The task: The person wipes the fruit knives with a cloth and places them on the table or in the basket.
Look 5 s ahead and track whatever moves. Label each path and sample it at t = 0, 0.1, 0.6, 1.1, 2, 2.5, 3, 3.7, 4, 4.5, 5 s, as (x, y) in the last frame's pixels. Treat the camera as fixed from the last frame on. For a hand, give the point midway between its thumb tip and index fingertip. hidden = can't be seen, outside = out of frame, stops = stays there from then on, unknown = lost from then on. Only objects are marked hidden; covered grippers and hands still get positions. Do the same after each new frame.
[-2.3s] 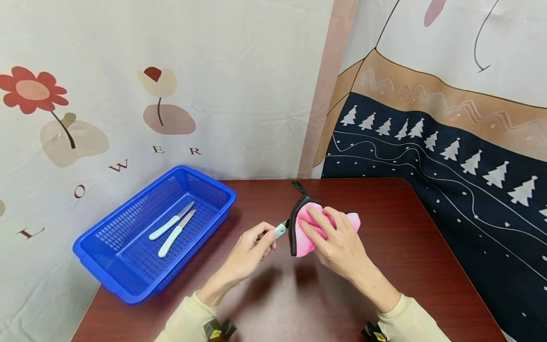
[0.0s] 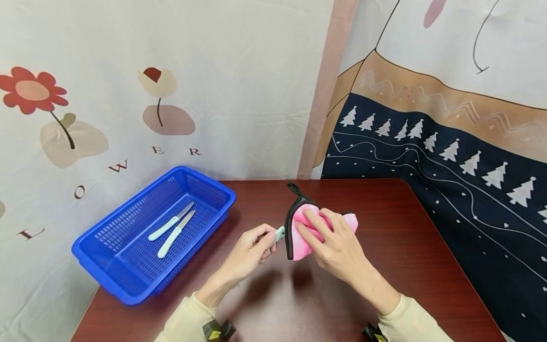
pink cloth with black trim: (309, 228) (310, 226) (324, 216) (329, 213) (301, 234) (310, 224) (324, 214) (321, 216) (303, 234) (300, 234) (309, 227)
right hand: (295, 231) (297, 230) (310, 222) (315, 219) (290, 234) (298, 227) (310, 222) (307, 222) (290, 236) (288, 236) (296, 230)

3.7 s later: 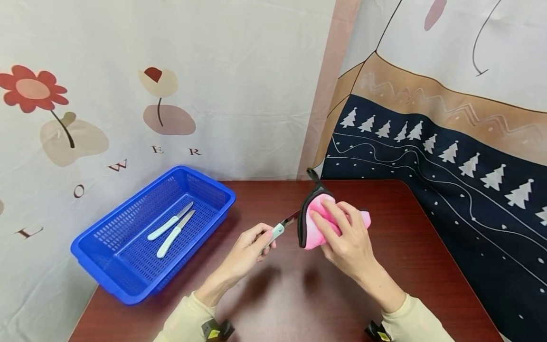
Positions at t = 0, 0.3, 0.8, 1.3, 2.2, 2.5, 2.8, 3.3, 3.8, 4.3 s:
pink cloth with black trim: (321, 217) (303, 234) (300, 235) (309, 227) (334, 209) (327, 215) (309, 228) (300, 237) (308, 228) (322, 220)
fruit knife with pale green handle: (280, 228) (278, 233) (279, 232) (280, 231) (279, 229) (280, 229) (280, 231) (270, 248) (279, 235) (280, 234)
right hand: (307, 222) (290, 236) (288, 237) (296, 230) (322, 215) (312, 220) (295, 232) (285, 238) (294, 231) (307, 226)

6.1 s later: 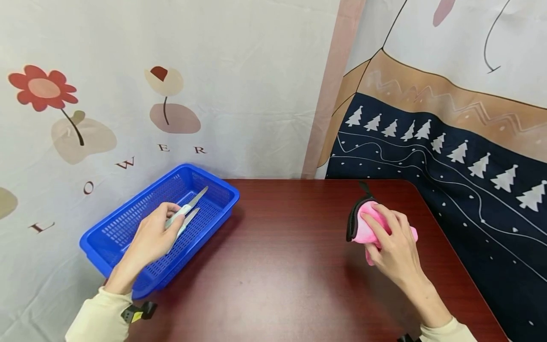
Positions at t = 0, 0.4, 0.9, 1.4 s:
pink cloth with black trim: (370, 220) (378, 223) (395, 232) (412, 231)
fruit knife with pale green handle: (187, 208) (184, 248) stops
left hand: (173, 213) (173, 209) (201, 205) (241, 228)
right hand: (358, 228) (367, 228) (387, 232) (407, 232)

